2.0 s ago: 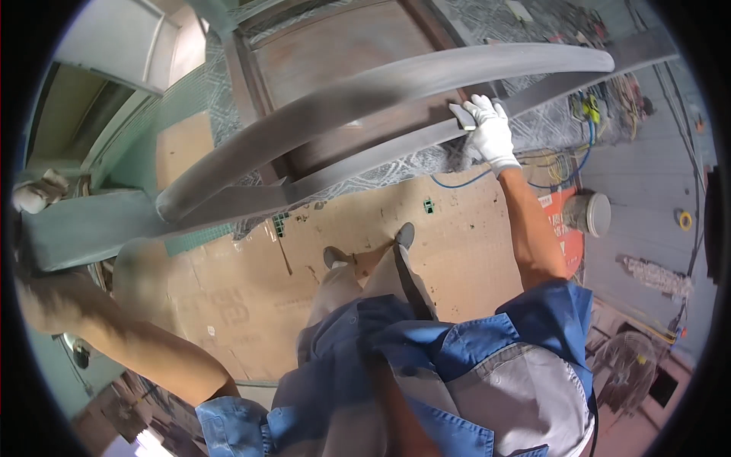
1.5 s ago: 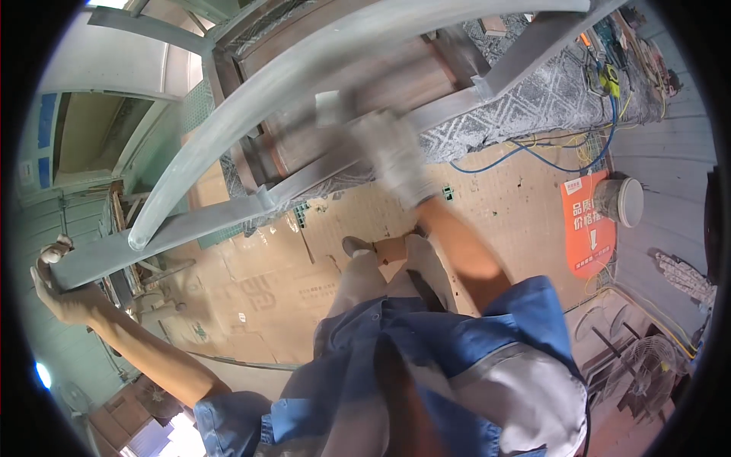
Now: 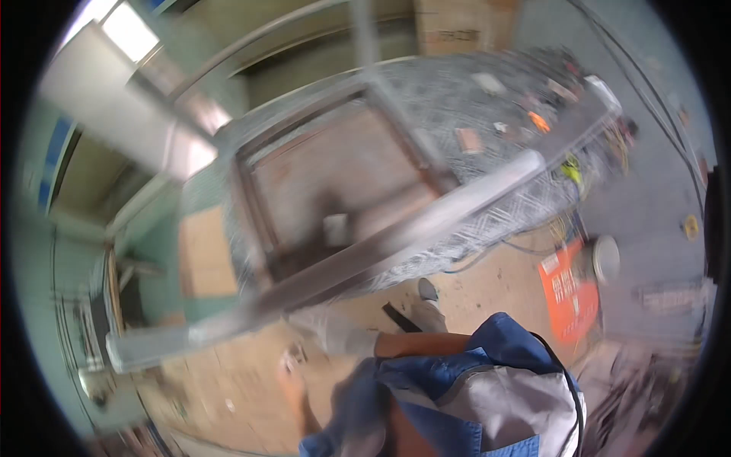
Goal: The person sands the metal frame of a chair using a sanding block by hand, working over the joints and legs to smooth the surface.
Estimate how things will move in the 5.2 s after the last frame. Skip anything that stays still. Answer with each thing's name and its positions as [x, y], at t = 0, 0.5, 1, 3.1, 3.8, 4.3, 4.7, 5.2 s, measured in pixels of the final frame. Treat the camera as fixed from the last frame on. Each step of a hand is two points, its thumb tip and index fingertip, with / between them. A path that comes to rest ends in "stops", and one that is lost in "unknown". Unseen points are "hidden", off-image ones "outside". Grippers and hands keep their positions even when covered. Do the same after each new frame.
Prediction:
flat gray sanding sponge: [299, 321] [366, 299] [396, 343] [349, 240] [354, 240] [352, 229] [351, 219] [341, 229]
orange air blow gun with blue hose: [538, 121] [538, 121] [538, 121] [601, 267] [511, 288] [385, 325] [315, 329] [411, 291]
left hand: [291, 354]/[294, 348] [371, 305]/[366, 305] [403, 344]/[397, 352] [342, 216]/[329, 213] [349, 222]/[340, 222] [345, 228]/[338, 234] [354, 219]/[348, 232] [347, 234]/[342, 238]
right hand: [307, 334]/[287, 314] [517, 199]/[506, 202] [567, 157]/[566, 157] [607, 286]/[606, 276] [519, 306]/[536, 295] [385, 333]/[400, 323] [352, 340]/[346, 336] [429, 307]/[422, 303]

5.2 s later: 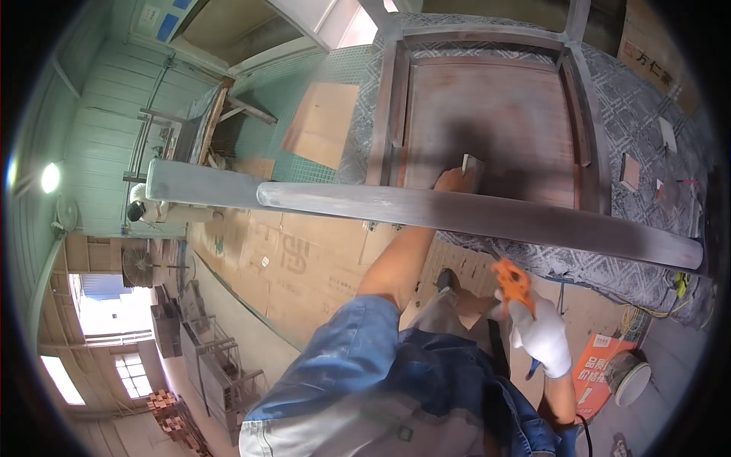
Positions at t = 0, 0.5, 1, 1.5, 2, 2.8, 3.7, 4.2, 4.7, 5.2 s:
flat gray sanding sponge: [472, 170] [477, 176] [477, 169] [462, 187] [460, 168] [509, 257] [585, 286] [520, 298] [589, 272] [644, 267]
orange air blow gun with blue hose: [514, 286] [415, 294] [457, 354] [401, 319] [618, 348] [533, 345] [671, 223] stops
left hand: [474, 179]/[467, 179] [480, 184]/[476, 188] [479, 179]/[470, 182] [472, 159]/[465, 157] [465, 152]/[458, 152] [507, 249]/[508, 242] [579, 291]/[575, 284] [528, 269]/[535, 267] [537, 234]/[549, 235] [450, 143]/[439, 145]
right hand: [509, 307]/[504, 296] [411, 315]/[419, 297] [454, 373]/[467, 354] [410, 369]/[435, 351] [587, 405]/[599, 397] [544, 388]/[532, 382] [600, 300]/[609, 278] [520, 298]/[553, 274] [587, 280]/[599, 263] [653, 250]/[664, 259]

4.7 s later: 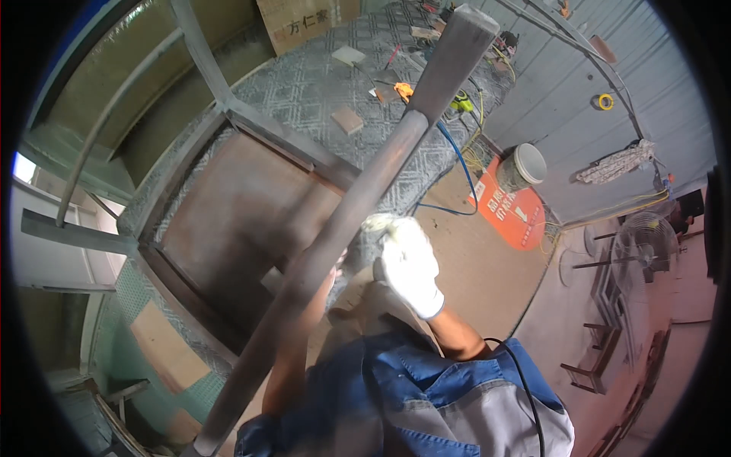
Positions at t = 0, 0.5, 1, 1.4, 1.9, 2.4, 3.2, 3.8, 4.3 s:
flat gray sanding sponge: [379, 234] [406, 172] [425, 173] [447, 164] [459, 176] [425, 129] [421, 103] [423, 121] [415, 249]
left hand: [328, 266]/[336, 253] [225, 297]/[220, 310] [205, 328]/[207, 347] [261, 370]/[255, 363] [311, 355]/[290, 346] [322, 355]/[305, 344] [329, 360]/[313, 331] [331, 361]/[312, 322] [458, 270]/[388, 233]
right hand: [385, 239]/[377, 222] [398, 156]/[411, 147] [398, 137]/[420, 137] [401, 144]/[408, 131] [441, 159]/[459, 142] [432, 119]/[414, 99] [415, 96]/[405, 95] [423, 105]/[412, 101] [425, 263]/[393, 230]

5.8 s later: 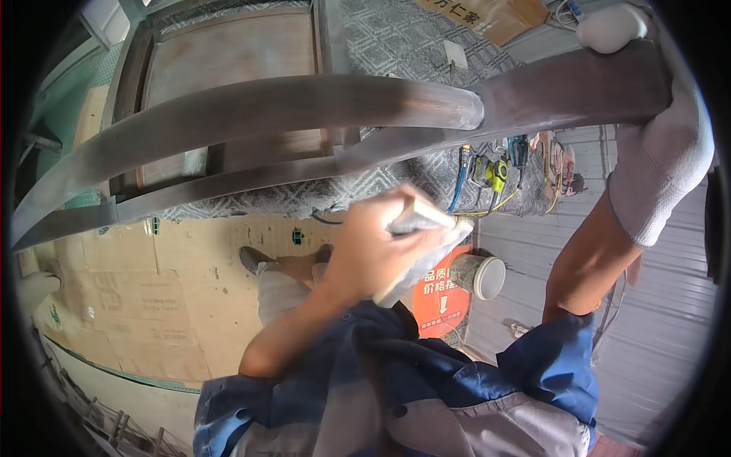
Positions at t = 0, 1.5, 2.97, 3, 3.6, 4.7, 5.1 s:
flat gray sanding sponge: [420, 240] [364, 134] outside outside [452, 3] [274, 186] [344, 157]
left hand: [435, 226]/[437, 206] [283, 143]/[262, 102] [269, 113]/[249, 82] [273, 114]/[250, 81] [289, 86]/[328, 43] [295, 133]/[276, 77] [369, 3]/outside
right hand: [646, 30]/[627, 2] [403, 133]/[411, 138] outside outside [472, 28]/[471, 35] [302, 192]/[309, 190] [347, 173]/[359, 185]

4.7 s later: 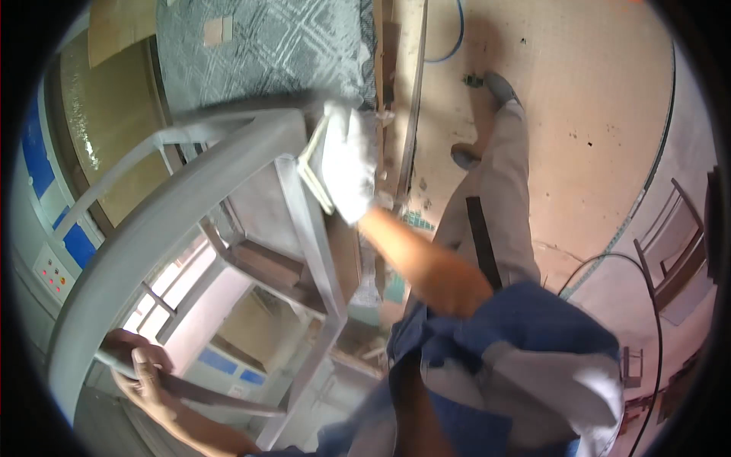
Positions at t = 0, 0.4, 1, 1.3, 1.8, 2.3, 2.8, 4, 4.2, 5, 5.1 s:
flat gray sanding sponge: [316, 169] [259, 107] [182, 180] [231, 158] [289, 137] [158, 237] [230, 125] [237, 186] [366, 97] [321, 235] [308, 222]
left hand: [135, 346]/[134, 333] [101, 338]/[102, 328] [116, 348]/[120, 341] [117, 346]/[122, 340] [135, 372]/[141, 369] [158, 391]/[166, 391] [183, 406]/[186, 404] [175, 331]/[143, 319] [162, 330]/[153, 323] [273, 324]/[252, 305] [268, 250]/[284, 229]
right hand: [329, 133]/[335, 116] [282, 94]/[316, 57] [231, 132]/[238, 101] [122, 153]/[153, 156] [288, 119]/[295, 111] [226, 226]/[200, 138] [243, 147]/[207, 120] [248, 177]/[211, 151] [378, 116]/[351, 98] [301, 246]/[276, 220] [309, 225]/[289, 203]

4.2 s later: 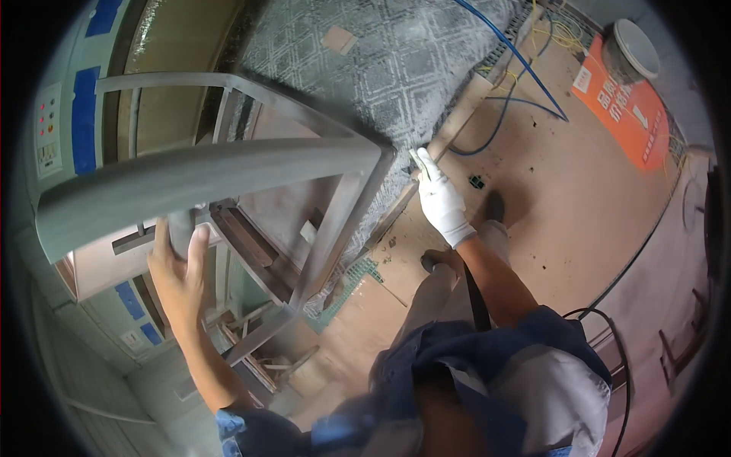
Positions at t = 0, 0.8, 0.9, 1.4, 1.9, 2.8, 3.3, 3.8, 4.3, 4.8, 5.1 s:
flat gray sanding sponge: [419, 163] [342, 235] [341, 221] [349, 207] [348, 193] [312, 278] [307, 312] [303, 299] [327, 178] [331, 195] [312, 286]
left hand: [193, 236]/[178, 226] [279, 280]/[265, 258] [292, 225]/[304, 217] [303, 237]/[309, 238] [291, 236]/[285, 228] [256, 312]/[244, 301] [279, 271]/[286, 256] [275, 266]/[277, 256] [285, 278]/[290, 271] [280, 275]/[286, 270] [287, 272]/[290, 264]
right hand: [419, 179]/[409, 158] [323, 235]/[321, 207] [336, 224]/[341, 202] [342, 203]/[349, 184] [348, 215]/[361, 192] [312, 289]/[318, 279] [297, 315]/[310, 297] [302, 286]/[309, 277] [351, 172]/[380, 144] [347, 169]/[383, 149] [317, 267]/[342, 250]

